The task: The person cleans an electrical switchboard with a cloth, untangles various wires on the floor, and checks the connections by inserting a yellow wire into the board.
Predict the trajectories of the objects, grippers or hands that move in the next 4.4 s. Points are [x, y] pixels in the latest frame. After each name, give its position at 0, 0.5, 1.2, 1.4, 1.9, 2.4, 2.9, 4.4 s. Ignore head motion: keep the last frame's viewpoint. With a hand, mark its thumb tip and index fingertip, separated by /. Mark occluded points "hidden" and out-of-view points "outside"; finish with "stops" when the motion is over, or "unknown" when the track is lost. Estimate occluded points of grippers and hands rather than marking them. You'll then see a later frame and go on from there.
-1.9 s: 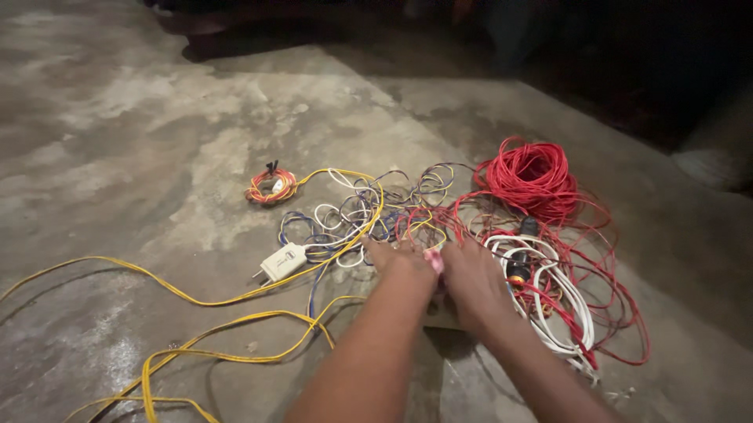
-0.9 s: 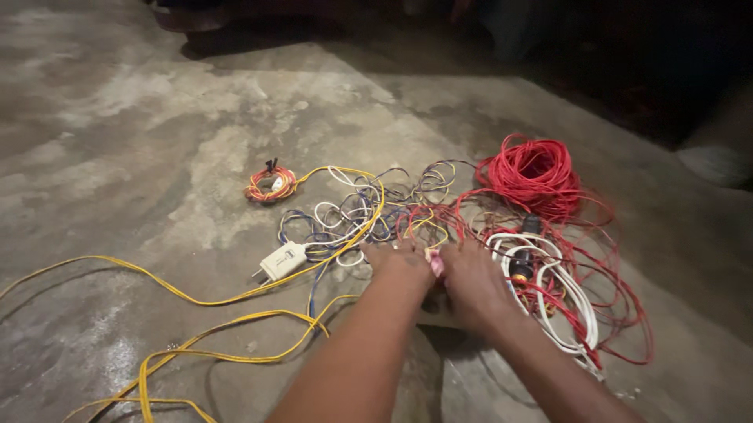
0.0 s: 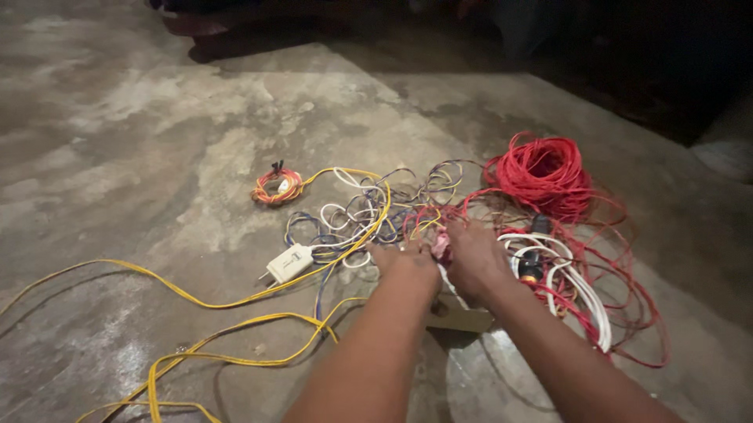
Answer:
pink and blue patterned cloth: [441, 244] [444, 266] [446, 270] [445, 246] [446, 264] [447, 288] [437, 256] [429, 285]
left hand: [442, 318]/[424, 243] [439, 303]/[425, 245] [441, 312]/[421, 245] [437, 321]/[423, 240] [439, 318]/[424, 244] [444, 304]/[423, 243] [440, 291]/[426, 243] [444, 295]/[441, 282]
right hand: [456, 261]/[456, 236] [461, 285]/[456, 260] [466, 284]/[459, 264] [456, 260]/[461, 237] [466, 282]/[462, 255] [464, 303]/[460, 278] [451, 275]/[449, 253] [467, 318]/[470, 282]

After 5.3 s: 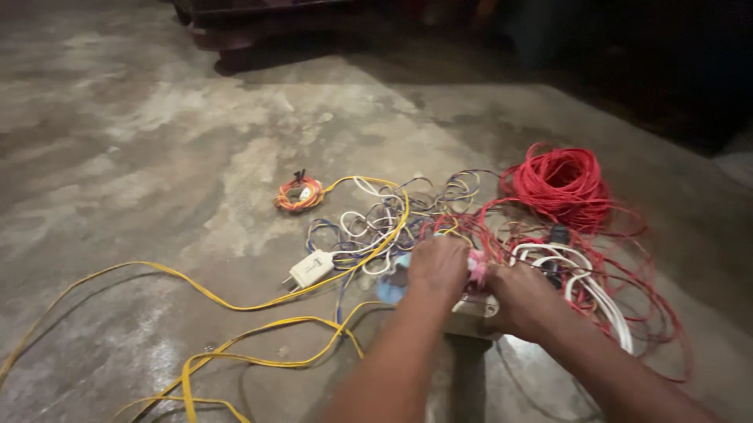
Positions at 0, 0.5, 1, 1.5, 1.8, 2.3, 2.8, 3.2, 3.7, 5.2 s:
cream plastic switchboard box: [466, 303] [460, 297] [462, 299] [465, 300] [463, 296] [465, 298] [465, 299] [464, 295] [461, 295] [442, 283]
pink and blue patterned cloth: [438, 273] [457, 282] [450, 269] [436, 266] [440, 283] [442, 267] [445, 260] [451, 280] [459, 257] [476, 240]
left hand: [457, 267]/[455, 266] [460, 297]/[452, 281] [443, 277]/[447, 272] [455, 266]/[454, 257] [449, 291]/[449, 289] [444, 267]/[445, 263] [451, 263]/[450, 256] [440, 295]/[441, 292] [432, 268]/[433, 263] [455, 306]/[432, 271]
right hand: [483, 324]/[479, 288] [481, 322]/[490, 297] [477, 325]/[488, 293] [478, 324]/[489, 298] [484, 310]/[486, 298] [482, 323]/[486, 293] [477, 325]/[487, 297] [482, 321]/[476, 303] [484, 326]/[486, 282] [470, 261]/[466, 231]

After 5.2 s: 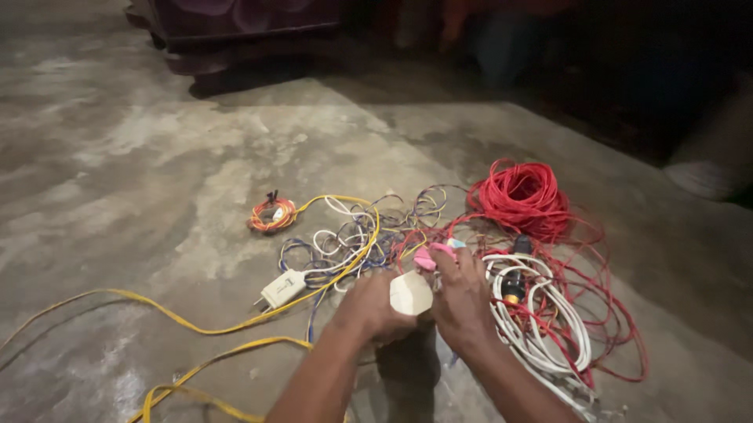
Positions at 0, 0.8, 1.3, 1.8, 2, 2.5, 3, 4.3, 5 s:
cream plastic switchboard box: [409, 301] [407, 308] [419, 312] [422, 309] [410, 318] [438, 294] [427, 334] [410, 289] [387, 309]
pink and blue patterned cloth: [439, 258] [422, 270] [441, 267] [448, 264] [415, 290] [506, 297] [502, 303] [435, 249] [394, 261]
left hand: [421, 324]/[400, 289] [415, 332]/[398, 299] [427, 330]/[410, 290] [433, 326]/[414, 295] [426, 325]/[407, 291] [432, 314]/[428, 292] [428, 324]/[424, 292] [413, 308]/[398, 257] [398, 272]/[399, 257]
right hand: [434, 279]/[430, 250] [427, 283]/[427, 262] [442, 271]/[444, 255] [446, 279]/[448, 255] [434, 296]/[432, 269] [482, 244]/[478, 236] [457, 278]/[464, 275] [434, 258]/[439, 241] [398, 277]/[402, 252]

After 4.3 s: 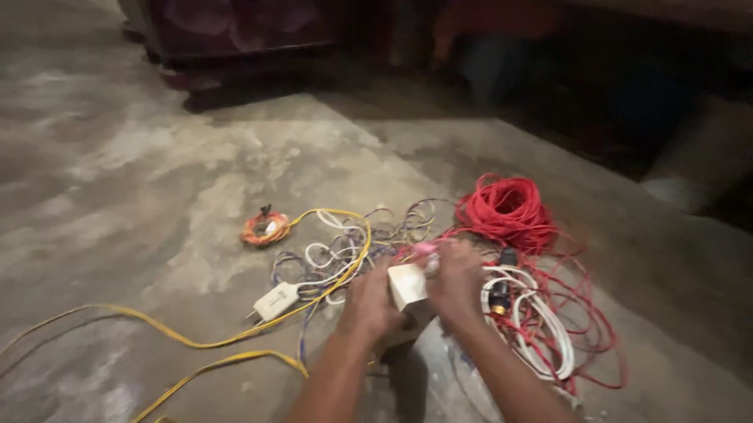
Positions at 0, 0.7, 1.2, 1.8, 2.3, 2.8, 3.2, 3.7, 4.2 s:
cream plastic switchboard box: [408, 301] [387, 320] [386, 322] [402, 323] [417, 320] [431, 307] [421, 317] [431, 321] [445, 309]
pink and blue patterned cloth: [432, 261] [393, 273] [394, 270] [416, 294] [433, 294] [456, 305] [436, 298] [448, 305] [471, 310]
left hand: [412, 319]/[397, 270] [397, 284]/[398, 269] [410, 290]/[407, 278] [408, 279]/[405, 270] [422, 287]/[415, 276] [416, 305]/[419, 280] [428, 300]/[420, 266] [433, 277]/[432, 259] [439, 306]/[435, 275]
right hand: [431, 270]/[436, 253] [396, 289]/[400, 264] [398, 284]/[407, 262] [410, 280]/[425, 261] [430, 278]/[447, 260] [450, 273]/[465, 246] [433, 274]/[450, 257] [446, 273]/[461, 262] [465, 274]/[478, 260]

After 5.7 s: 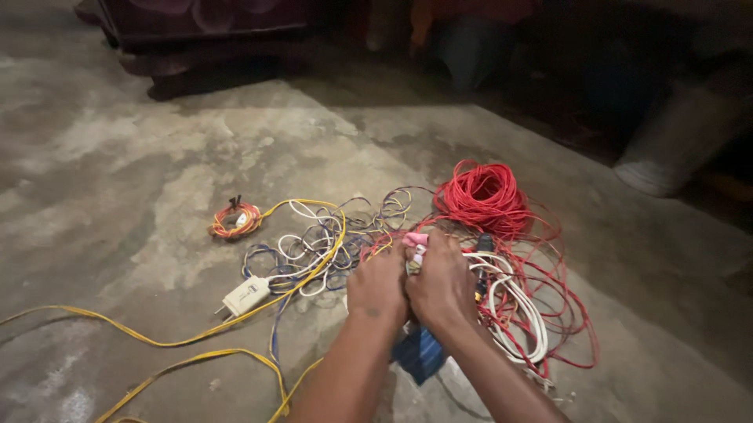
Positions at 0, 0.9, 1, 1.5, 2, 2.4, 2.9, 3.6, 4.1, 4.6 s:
cream plastic switchboard box: [406, 300] [408, 297] [410, 295] [414, 295] [405, 297] [417, 303] [407, 302] [414, 294] [413, 280] [407, 276]
pink and blue patterned cloth: [420, 291] [432, 303] [438, 300] [430, 305] [427, 308] [449, 297] [422, 293] [430, 278] [434, 277] [464, 269]
left hand: [403, 269]/[403, 254] [400, 292]/[394, 267] [391, 301]/[390, 271] [402, 274]/[397, 260] [395, 289]/[386, 260] [397, 295]/[399, 280] [395, 275]/[400, 252] [401, 275]/[402, 261] [393, 275]/[395, 258] [408, 296]/[394, 247]
right hand: [416, 263]/[432, 245] [427, 268]/[435, 245] [431, 257]/[438, 241] [428, 270]/[440, 250] [421, 275]/[425, 251] [432, 256]/[443, 240] [408, 250]/[426, 237] [415, 252]/[438, 237] [435, 255]/[447, 244] [437, 275]/[423, 226]

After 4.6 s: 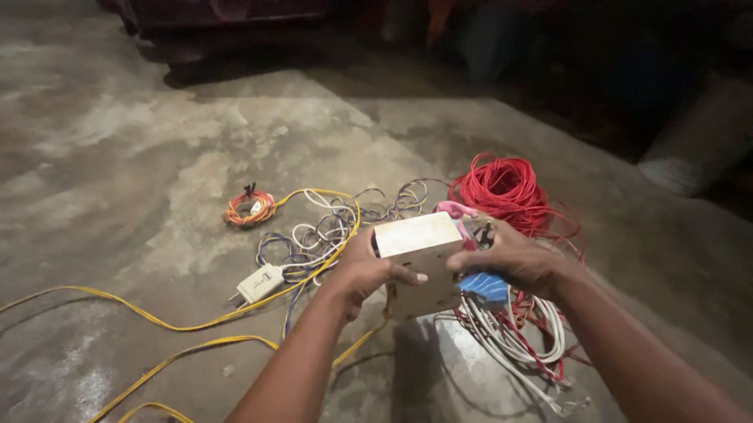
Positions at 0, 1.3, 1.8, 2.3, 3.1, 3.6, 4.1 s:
cream plastic switchboard box: [420, 264] [405, 278] [405, 278] [403, 292] [406, 280] [406, 294] [407, 281]
pink and blue patterned cloth: [480, 258] [450, 271] [423, 265] [402, 257] [422, 261] [408, 262] [421, 270]
left hand: [421, 284]/[408, 235] [398, 302]/[377, 242] [396, 285]/[388, 242] [410, 294]/[392, 241] [406, 291]/[389, 245] [410, 275]/[395, 238] [404, 290]/[389, 245]
right hand: [452, 263]/[438, 214] [440, 272]/[436, 258] [428, 248]/[440, 238] [402, 229]/[412, 228] [423, 242]/[437, 240] [404, 236]/[415, 232] [421, 244]/[433, 240]

